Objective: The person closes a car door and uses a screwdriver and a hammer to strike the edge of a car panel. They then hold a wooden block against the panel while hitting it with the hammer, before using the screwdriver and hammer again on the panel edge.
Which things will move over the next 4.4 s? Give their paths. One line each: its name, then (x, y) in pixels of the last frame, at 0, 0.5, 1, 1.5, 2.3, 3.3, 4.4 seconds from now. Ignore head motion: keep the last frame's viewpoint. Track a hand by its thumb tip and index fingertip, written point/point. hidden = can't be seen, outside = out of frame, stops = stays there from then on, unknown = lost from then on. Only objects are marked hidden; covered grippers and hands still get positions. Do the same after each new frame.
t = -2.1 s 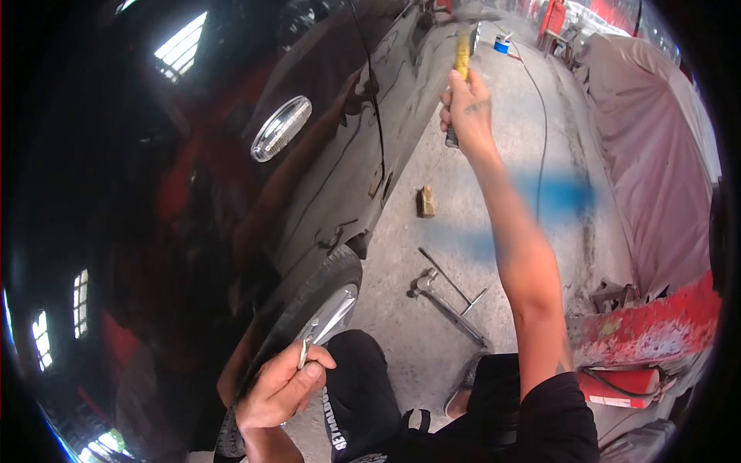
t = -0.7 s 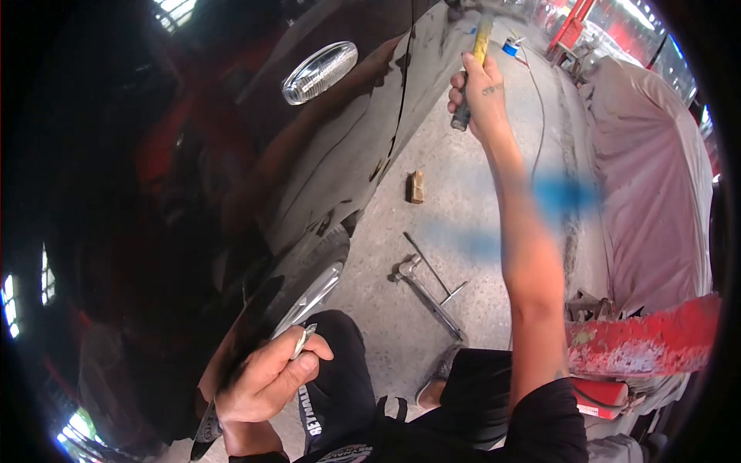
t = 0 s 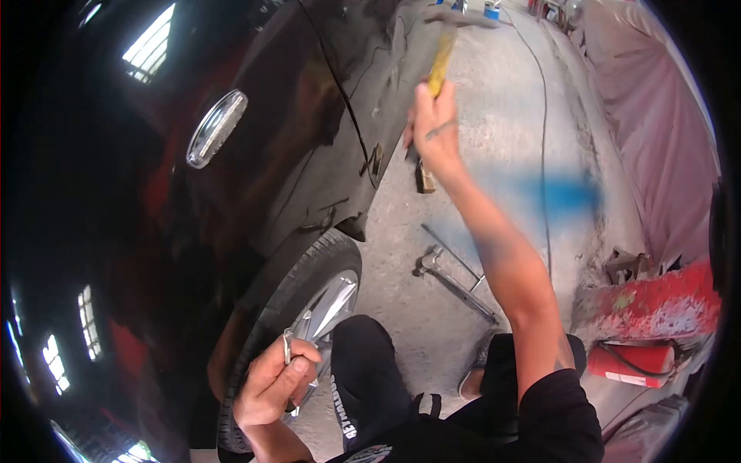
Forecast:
yellow-handled body hammer: (435, 83) (423, 99) (446, 105) (434, 85) (465, 259) (423, 222) (420, 219)
flat screwdriver with dark handle: (288, 365) (290, 360) (331, 373) (347, 361) (283, 356) (326, 351) (350, 342)
left hand: (301, 361)/(316, 357) (302, 358)/(315, 358) (311, 359)/(319, 357) (318, 352)/(323, 352) (303, 357)/(312, 353) (300, 345)/(306, 342) (313, 336)/(318, 334)
right hand: (421, 84)/(421, 90) (430, 95)/(427, 104) (442, 106)/(439, 115) (432, 92)/(427, 88) (462, 272)/(464, 261) (414, 235)/(412, 241) (401, 222)/(398, 228)

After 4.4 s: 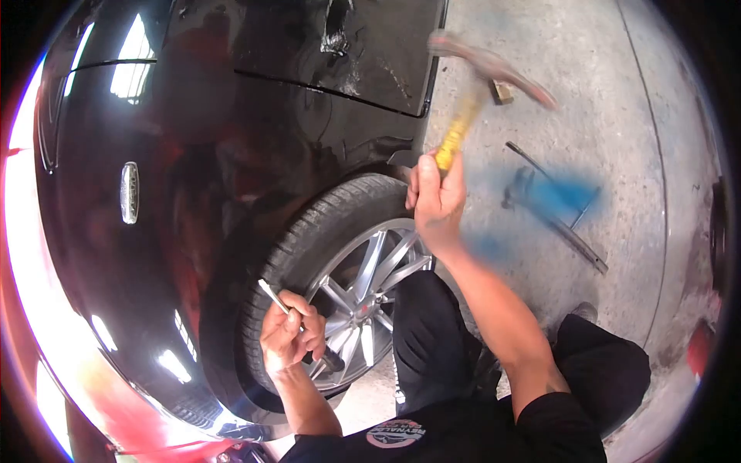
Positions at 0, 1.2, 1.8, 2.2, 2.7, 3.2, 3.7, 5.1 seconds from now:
yellow-handled body hammer: (449, 148) (454, 134) (490, 199) (510, 225) (512, 218) stops
flat screwdriver with dark handle: (301, 325) (307, 322) (311, 322) (453, 290) (482, 232) (488, 225) stops
wooden block: (500, 89) (500, 89) (500, 89) (500, 89) (500, 89) (500, 82) (513, 93) (400, 79)
large ball-peen hammer with metal handle: (556, 222) (556, 222) (556, 222) (556, 222) (559, 213) (560, 214) (561, 213) (536, 233)
left hand: (288, 313)/(303, 308) (293, 308)/(307, 306) (294, 310)/(307, 306) (449, 253)/(453, 256) (482, 210)/(481, 213) (519, 99)/(511, 83) (511, 108)/(505, 92) (396, 76)/(406, 73)
right hand: (413, 160)/(417, 167) (448, 151)/(449, 144) (483, 215)/(491, 198) (517, 242)/(518, 236) (553, 220)/(554, 211) (550, 226)/(553, 214) (551, 223)/(553, 208) (521, 211)/(515, 214)

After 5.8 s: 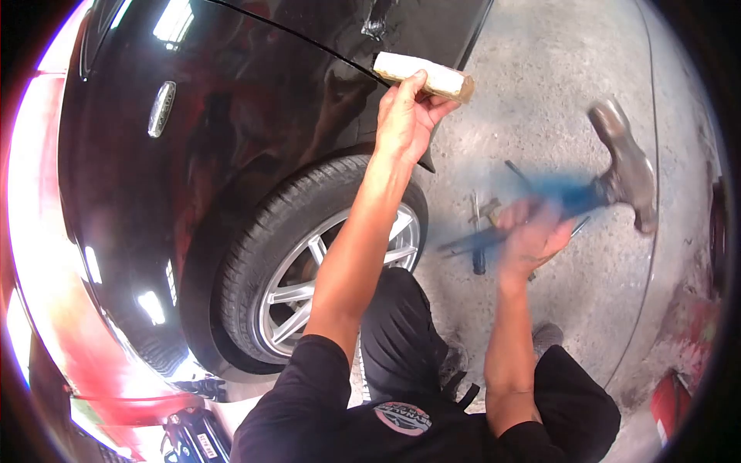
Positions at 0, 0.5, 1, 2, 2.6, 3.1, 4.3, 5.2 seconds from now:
wooden block: (424, 76) (423, 79) (422, 75) (442, 76) (421, 76) (430, 75) (421, 82) (421, 80)
large ball-peen hammer with metal handle: (553, 211) (548, 200) (539, 192) (553, 197) (538, 195) (534, 181) (527, 186) (547, 199)
left hand: (419, 74)/(430, 71) (418, 76)/(431, 74) (416, 74)/(425, 71) (438, 73)/(449, 71) (416, 73)/(422, 70) (425, 75)/(437, 72) (412, 78)/(423, 77) (412, 75)/(425, 73)
right hand: (549, 189)/(539, 197) (546, 184)/(537, 195) (532, 172)/(527, 182) (546, 175)/(539, 188) (526, 183)/(522, 193) (518, 155)/(512, 169) (515, 186)/(511, 196) (529, 188)/(526, 198)

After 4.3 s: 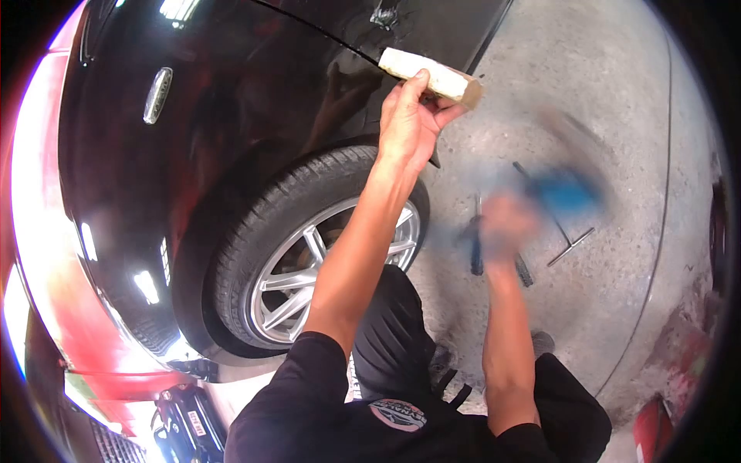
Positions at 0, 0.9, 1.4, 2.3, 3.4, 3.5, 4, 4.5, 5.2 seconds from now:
yellow-handled body hammer: (499, 231) (499, 231) (499, 231) (499, 231) (500, 238) (500, 237) (505, 246) stops
wooden block: (431, 76) (432, 74) (436, 73) (437, 90) hidden hidden (472, 289) stops
large ball-peen hammer with metal handle: (533, 197) (550, 213) (517, 189) (530, 197) (580, 275) stops
left hand: (421, 71)/(433, 72) (422, 68)/(436, 67) (423, 72)/(439, 70) (437, 93)/(443, 90) (487, 275)/(488, 271) (489, 275)/(487, 272) (474, 256)/(477, 244) (482, 259)/(485, 254) (476, 258)/(478, 251)
right hand: (520, 194)/(515, 204) (534, 199)/(530, 209) (505, 177)/(498, 189) (521, 176)/(521, 186) (509, 262)/(509, 248) (511, 262)/(509, 249) (515, 274)/(518, 265) (556, 258)/(559, 247) (509, 269)/(512, 257)

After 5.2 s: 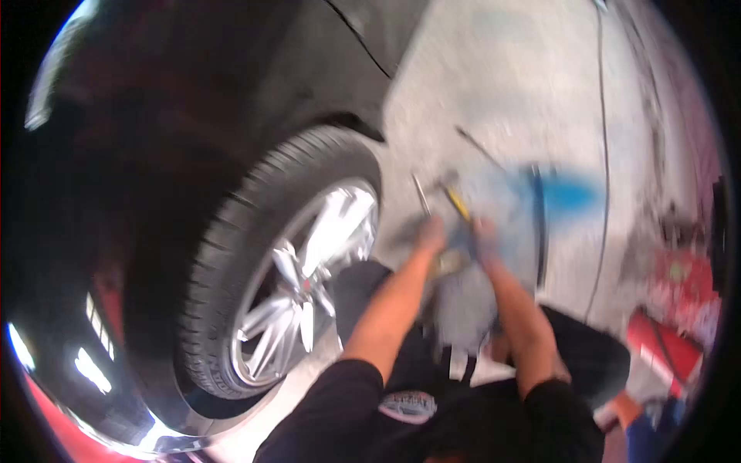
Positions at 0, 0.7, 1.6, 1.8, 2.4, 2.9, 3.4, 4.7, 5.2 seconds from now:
yellow-handled body hammer: (461, 211) (461, 211) (467, 218) (468, 221) (477, 217) (521, 215) (508, 215) (544, 101) (524, 91)
flat screwdriver with dark handle: (428, 214) (437, 192) (397, 111) (402, 107) (363, 115) (352, 116) (350, 109) (396, 86) (373, 117)
left hand: (438, 231)/(437, 223) (441, 203)/(436, 193) (409, 104)/(408, 106) (418, 93)/(416, 99) (407, 111)/(382, 109) (398, 112)/(377, 113) (399, 117)/(374, 114) (381, 34)/(393, 34) (393, 46)/(383, 45)
right hand: (473, 234)/(474, 222) (522, 210)/(525, 197) (479, 245)/(482, 229) (479, 247)/(481, 229) (478, 242)/(481, 234) (538, 227)/(546, 214) (470, 230)/(473, 215) (453, 158)/(465, 130) (451, 150)/(437, 154)

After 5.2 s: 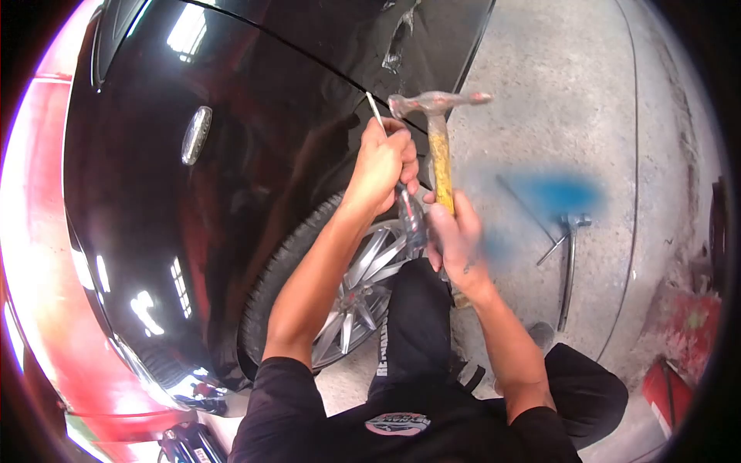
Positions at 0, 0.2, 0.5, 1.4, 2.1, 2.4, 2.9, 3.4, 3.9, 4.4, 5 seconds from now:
yellow-handled body hammer: (442, 179) (459, 170) (426, 150) (462, 146) (451, 130) (444, 120) (413, 123) (448, 131) (434, 144) (440, 150) (401, 154)
flat screwdriver with dark handle: (396, 179) (387, 178) (384, 176) (382, 174) (380, 176) stops
left hand: (406, 133)/(402, 130) (406, 137)/(399, 137) (405, 137)/(397, 139) (404, 138)/(395, 142) (401, 142)/(393, 142) (400, 143)/(392, 143) (400, 145)/(392, 146) (401, 143)/(394, 143) (402, 145)/(395, 146) (403, 143)/(396, 144) (397, 147)/(390, 147)
right hand: (432, 206)/(428, 208) (438, 188)/(435, 186) (422, 168)/(424, 168) (440, 163)/(441, 171) (433, 137)/(437, 140) (421, 133)/(429, 135) (415, 131)/(425, 134) (439, 147)/(438, 154) (416, 167)/(422, 170) (423, 168)/(425, 172) (421, 164)/(421, 170)

